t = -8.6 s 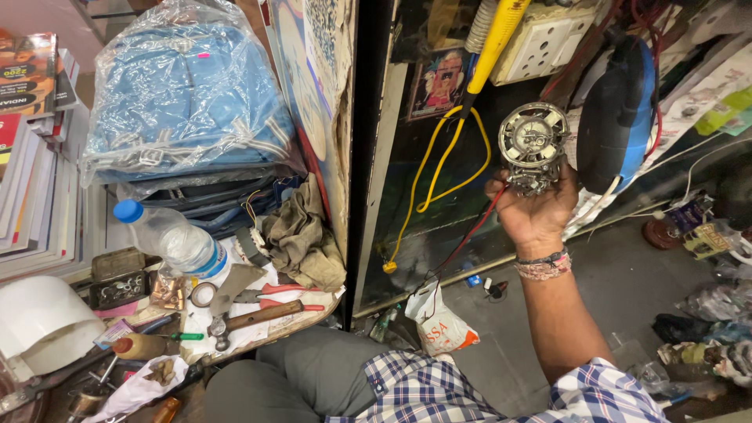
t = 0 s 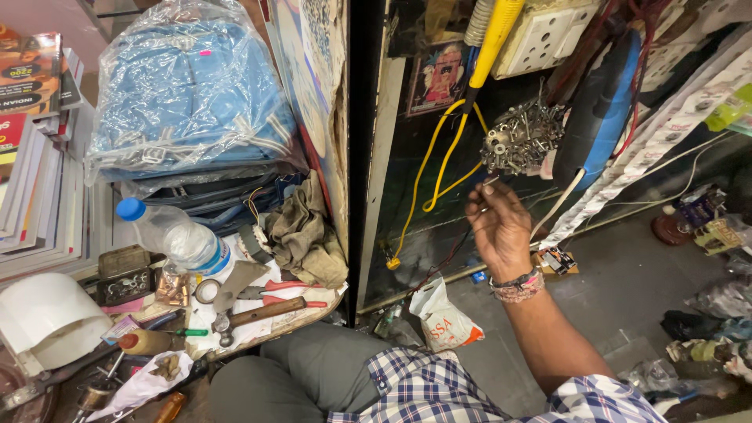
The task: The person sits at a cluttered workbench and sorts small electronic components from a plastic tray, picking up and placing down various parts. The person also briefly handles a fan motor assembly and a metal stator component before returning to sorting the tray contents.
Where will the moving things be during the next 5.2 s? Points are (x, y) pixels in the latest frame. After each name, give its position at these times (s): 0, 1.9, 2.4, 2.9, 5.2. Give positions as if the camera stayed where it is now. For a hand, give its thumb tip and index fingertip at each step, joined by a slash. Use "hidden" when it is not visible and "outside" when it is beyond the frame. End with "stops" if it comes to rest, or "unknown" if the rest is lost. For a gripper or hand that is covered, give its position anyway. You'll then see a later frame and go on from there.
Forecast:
round metal part covered with screws and washers: (523, 139) (545, 155) (540, 189) stops
right hand: (489, 192)/(491, 184) (562, 155)/(571, 124) (537, 195)/(525, 170) (398, 314)/(381, 303) (551, 186)/(559, 184)

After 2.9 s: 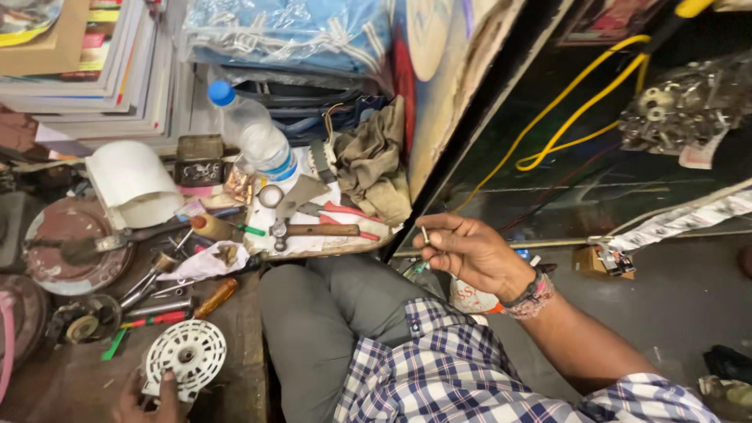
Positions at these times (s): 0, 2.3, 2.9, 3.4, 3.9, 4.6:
right hand: (438, 238)/(420, 225) (660, 90)/(672, 86) (482, 214)/(471, 239) (333, 291)/(286, 325) (291, 318)/(246, 342) (292, 348)/(284, 349)

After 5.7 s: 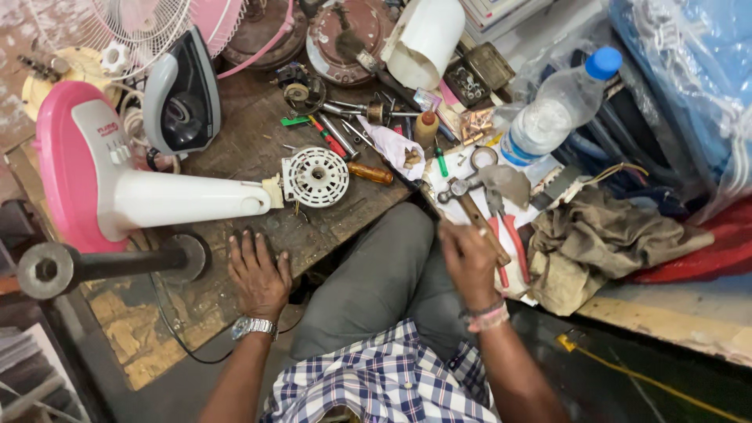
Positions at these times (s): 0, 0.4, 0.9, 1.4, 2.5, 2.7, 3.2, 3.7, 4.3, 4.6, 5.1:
black cardboard box: hidden hidden hidden hidden hidden hidden hidden hidden (413, 234) (413, 233) (531, 256)
left hand: (285, 254)/(259, 235) (289, 255)/(260, 235) (283, 254)/(246, 235) (278, 256)/(243, 239) (413, 200)/(412, 190) (405, 185)/(416, 183) (398, 158)/(397, 152) (374, 164)/(384, 159) (397, 187)/(398, 186) (394, 239)/(396, 233) (495, 258)/(494, 222)
right hand: (445, 232)/(445, 227) (443, 285)/(441, 275) (431, 277)/(438, 274) (382, 204)/(384, 205) (394, 202)/(397, 202) (397, 206)/(400, 205) (401, 218)/(404, 217) (412, 204)/(411, 200) (424, 207)/(422, 201) (421, 268)/(442, 242) (431, 320)/(441, 307)

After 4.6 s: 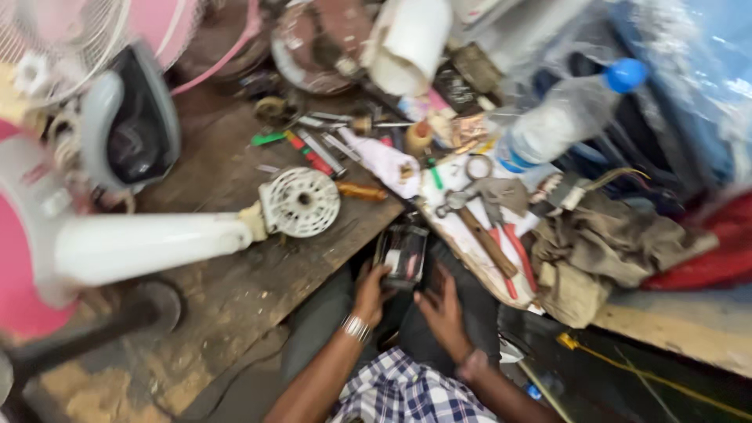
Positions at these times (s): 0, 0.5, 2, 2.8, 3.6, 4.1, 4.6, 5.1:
black cardboard box: (403, 255) (532, 277) (614, 234) stops
clear plastic tray of small parts: hidden (429, 255) (387, 249) (398, 276) (410, 350) (307, 344) (274, 284) (283, 292)
small black plastic bundle: hidden hidden hidden hidden (460, 322) (341, 293) (349, 192) (361, 211)
left hand: (387, 267)/(386, 259) (512, 296)/(500, 252) (397, 248)/(401, 252) (403, 295)/(399, 294) (406, 381)/(413, 346) (348, 381)/(329, 335) (339, 297)/(339, 285) (340, 327)/(346, 322)
right hand: (419, 295)/(438, 266) (436, 348)/(444, 333) (384, 215)/(393, 202) (417, 243)/(424, 231) (448, 328)/(447, 318) (339, 311)/(336, 292) (361, 204)/(359, 195) (383, 222)/(378, 214)

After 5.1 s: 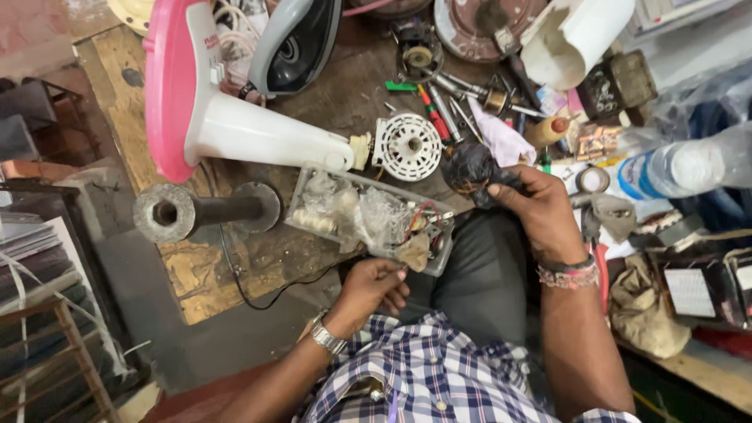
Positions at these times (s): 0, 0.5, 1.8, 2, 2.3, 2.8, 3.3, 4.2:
small black plastic bundle: (474, 172) (447, 220) (377, 205) (352, 185) (354, 181) (357, 180) (337, 166) hidden
small beige pouch: (414, 251) (414, 251) (394, 231) (372, 207) (379, 202) (377, 198) (359, 186) hidden
left hand: (400, 273)/(406, 271) (377, 204)/(375, 197) (387, 214)/(375, 193) (355, 191)/(346, 170) (364, 194)/(372, 172) (379, 212)/(374, 177) (359, 202)/(353, 166) (403, 237)/(390, 170)
right hand: (492, 191)/(489, 181) (467, 244)/(471, 227) (443, 225)/(443, 208) (425, 240)/(419, 216) (395, 208)/(395, 194) (421, 219)/(418, 201) (455, 218)/(458, 212) (421, 240)/(424, 210)

